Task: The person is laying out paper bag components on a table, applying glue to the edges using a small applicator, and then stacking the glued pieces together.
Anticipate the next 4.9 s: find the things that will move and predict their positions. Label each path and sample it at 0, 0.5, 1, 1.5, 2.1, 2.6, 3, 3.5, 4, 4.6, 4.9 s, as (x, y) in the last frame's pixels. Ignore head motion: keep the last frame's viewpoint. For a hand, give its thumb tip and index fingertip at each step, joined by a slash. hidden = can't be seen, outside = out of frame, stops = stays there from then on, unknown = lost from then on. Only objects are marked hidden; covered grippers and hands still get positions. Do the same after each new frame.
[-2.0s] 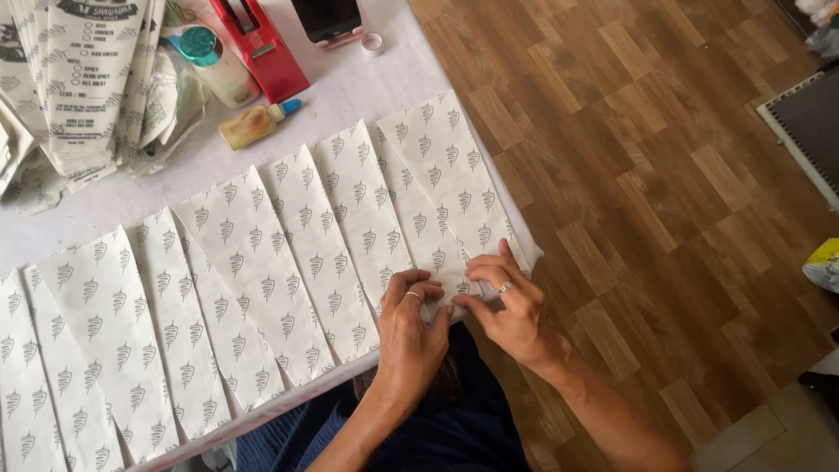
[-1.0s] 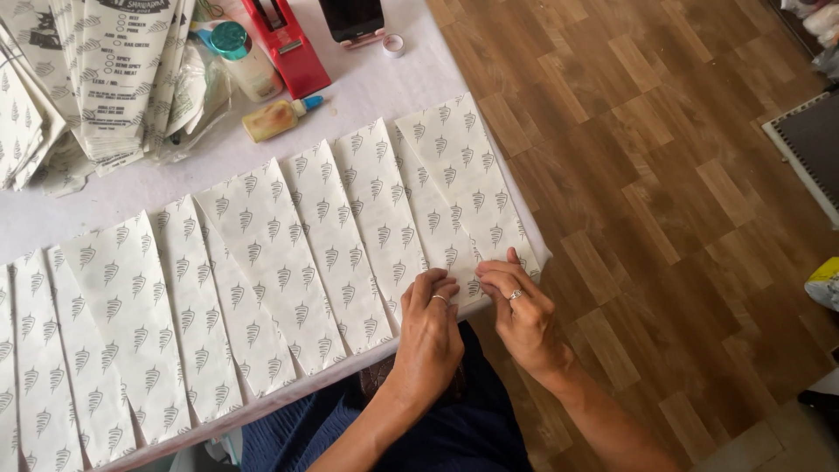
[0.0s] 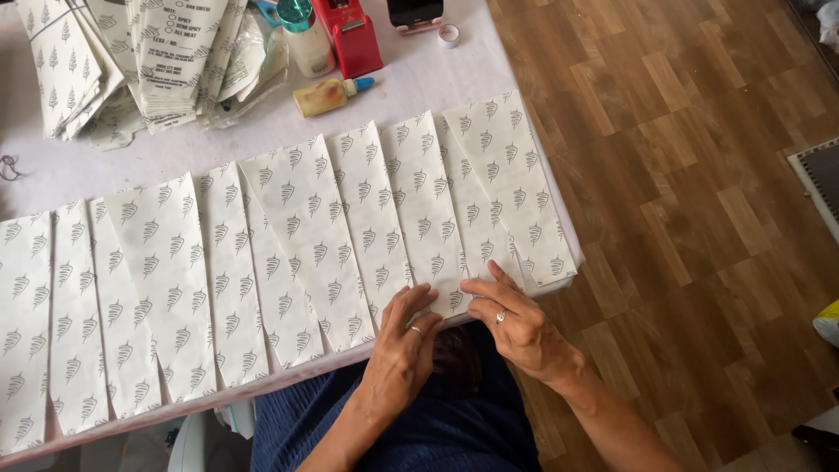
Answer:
left hand: (438, 322)/(437, 314) (435, 311)/(429, 306) (448, 307)/(433, 298) (428, 314)/(435, 302) (389, 344)/(384, 329) (383, 335)/(384, 332) (380, 334)/(376, 325) (397, 326)/(380, 316) (373, 334)/(379, 317) (326, 360)/(323, 347) (323, 363)/(322, 357)
right hand: (471, 308)/(467, 302) (447, 307)/(463, 289) (467, 294)/(468, 298) (468, 297)/(461, 294) (418, 329)/(411, 317) (418, 322)/(414, 318) (395, 326)/(404, 309) (414, 316)/(407, 310) (409, 315)/(400, 307) (358, 348)/(346, 331) (361, 342)/(358, 339)

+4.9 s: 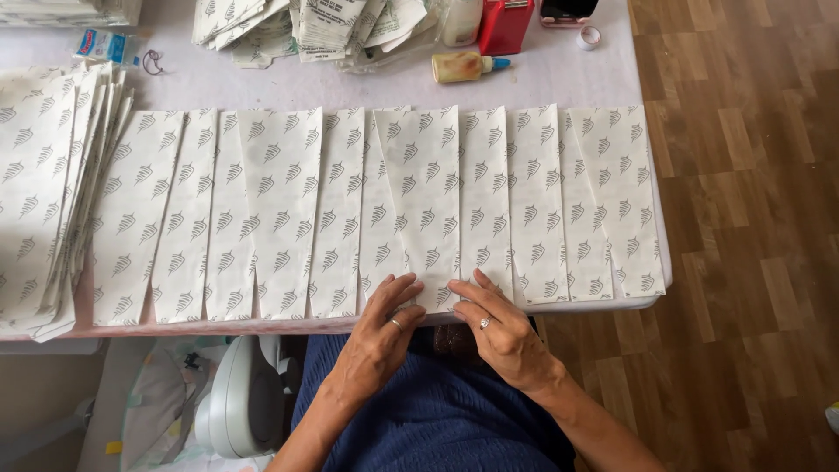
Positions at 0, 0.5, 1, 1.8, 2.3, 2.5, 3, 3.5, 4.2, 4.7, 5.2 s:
left hand: (416, 317)/(419, 311) (421, 304)/(418, 306) (430, 301)/(418, 286) (400, 318)/(401, 306) (367, 320)/(366, 315) (368, 313)/(365, 314) (372, 305)/(358, 303) (388, 302)/(366, 295) (333, 325)/(335, 316) (306, 324)/(306, 319) (316, 307)/(305, 313)
right hand: (457, 306)/(456, 302) (453, 296)/(456, 300) (459, 293)/(450, 293) (455, 298)/(438, 289) (401, 311)/(398, 306) (396, 310)/(399, 310) (385, 301)/(389, 290) (396, 302)/(389, 293) (385, 300)/(361, 294) (344, 316)/(341, 311) (339, 306)/(349, 310)

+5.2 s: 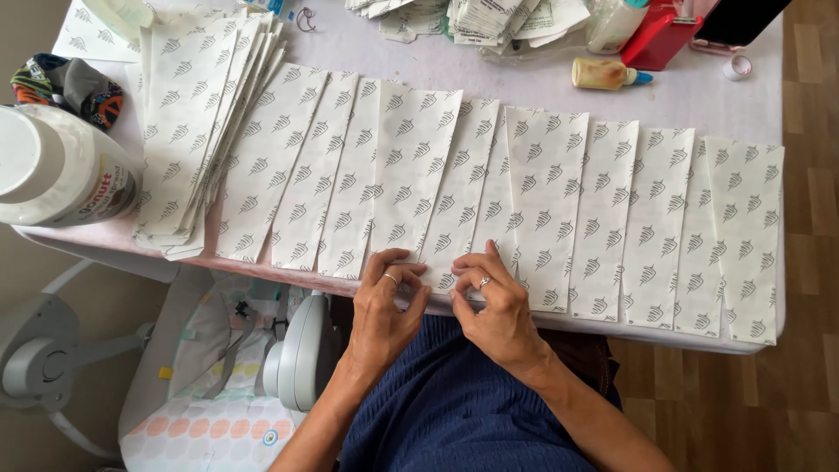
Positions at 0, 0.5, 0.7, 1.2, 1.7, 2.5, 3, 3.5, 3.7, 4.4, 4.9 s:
left hand: (427, 285)/(417, 288) (417, 281)/(421, 281) (428, 283)/(418, 278) (420, 293)/(423, 287) (372, 283)/(374, 273) (377, 274)/(368, 278) (368, 273)/(365, 263) (373, 272)/(357, 260) (371, 269)/(355, 259) (321, 282)/(316, 267) (323, 270)/(318, 273)
right hand: (449, 288)/(460, 294) (454, 287)/(456, 286) (455, 289)/(456, 287) (456, 286)/(453, 282) (396, 290)/(398, 282) (401, 279)/(408, 287) (403, 278)/(404, 272) (402, 281)/(404, 274) (394, 280)/(401, 271) (348, 287)/(348, 272) (350, 274)/(360, 278)

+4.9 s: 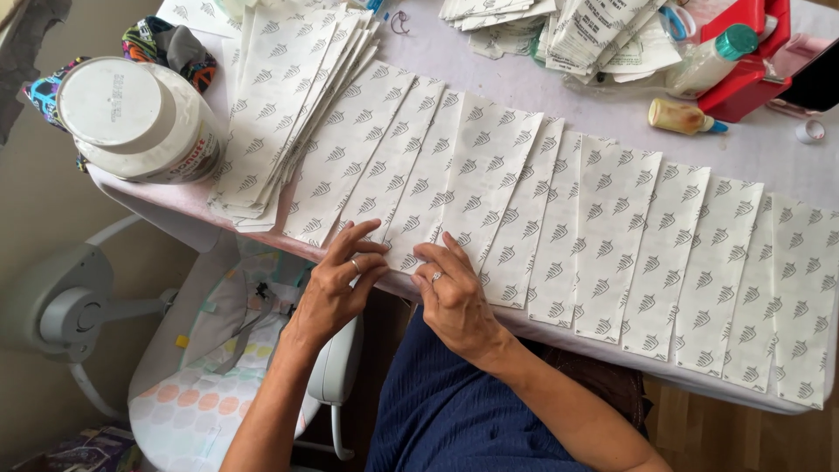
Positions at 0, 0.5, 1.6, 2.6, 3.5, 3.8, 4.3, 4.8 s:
left hand: (387, 264)/(382, 267) (389, 262)/(379, 255) (370, 267)/(371, 266) (343, 244)/(332, 246) (331, 242)/(314, 218) (325, 238)/(320, 225) (283, 242)/(284, 224) (277, 238)/(278, 239)
right hand: (412, 273)/(419, 278) (405, 268)/(414, 261) (417, 266)/(410, 259) (362, 251)/(374, 256) (368, 254)/(366, 243) (361, 253)/(364, 242) (310, 253)/(307, 237) (307, 249)/(313, 251)

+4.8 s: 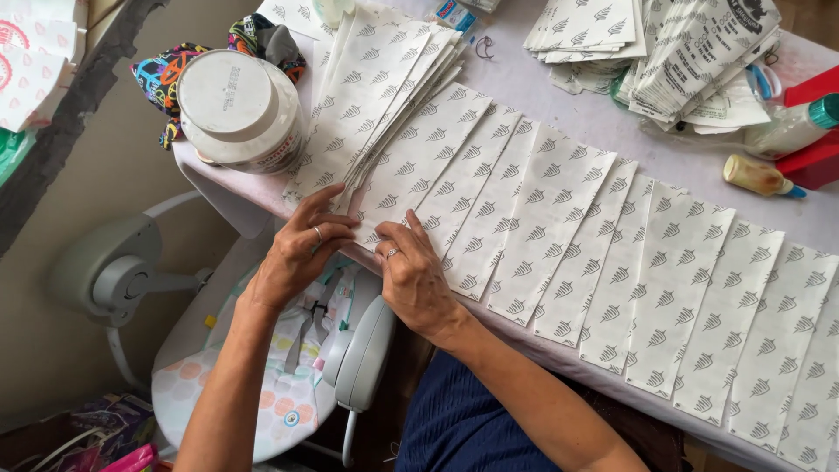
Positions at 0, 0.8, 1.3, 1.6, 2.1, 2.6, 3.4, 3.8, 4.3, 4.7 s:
left hand: (349, 237)/(350, 238) (353, 232)/(342, 222) (371, 237)/(344, 217) (346, 223)/(337, 205) (380, 235)/(345, 205) (358, 223)/(363, 216) (649, 443)/(663, 405) (627, 421)/(630, 413) (611, 406)/(616, 413) (617, 413)/(612, 410)
right hand: (374, 252)/(379, 254) (370, 244)/(380, 238) (379, 248)/(382, 239) (372, 241)/(383, 236) (384, 245)/(387, 235) (389, 246)/(389, 238) (662, 449)/(673, 419) (643, 432)/(653, 437) (660, 438)/(658, 436) (663, 448)/(671, 455)

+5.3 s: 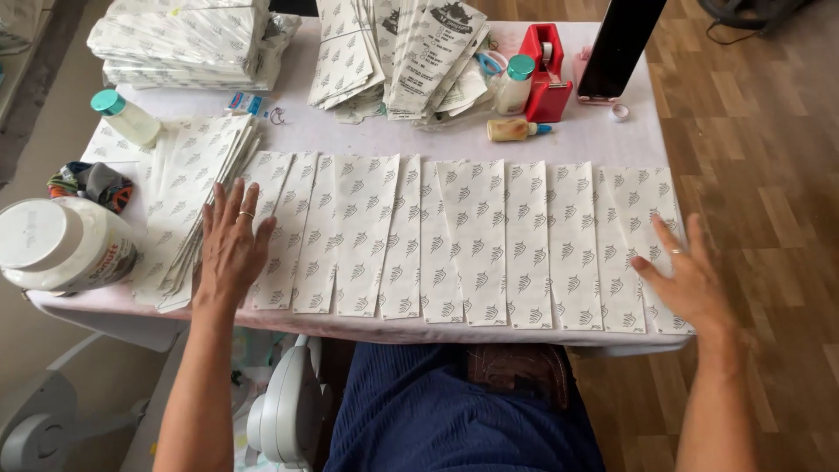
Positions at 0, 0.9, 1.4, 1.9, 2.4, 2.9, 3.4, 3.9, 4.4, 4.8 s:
bunch of white printed paper bags: (446, 244) (407, 241) (429, 239) (430, 236) (439, 226) (422, 224) (430, 232) (434, 260) stops
blue-handled scissors: (488, 62) (488, 62) (488, 62) (488, 62) (488, 62) (488, 62) (488, 62) (492, 68) (463, 58) (437, 50)
left hand: (272, 218)/(253, 184) (342, 205)/(287, 195) (418, 232)/(364, 213) (432, 233)/(388, 217) (436, 234)/(399, 220) (412, 246)/(394, 233) (413, 248)/(392, 231) (409, 245)/(393, 214) stops
right hand: (633, 257)/(656, 217) (482, 239)/(535, 219) (469, 242)/(499, 226) (444, 241)/(468, 214) (456, 232)/(463, 213) (488, 229)/(487, 226) (527, 153)/(529, 135) (504, 52)/(494, 55) (522, 9)/(515, 13) (444, 60)/(448, 23)

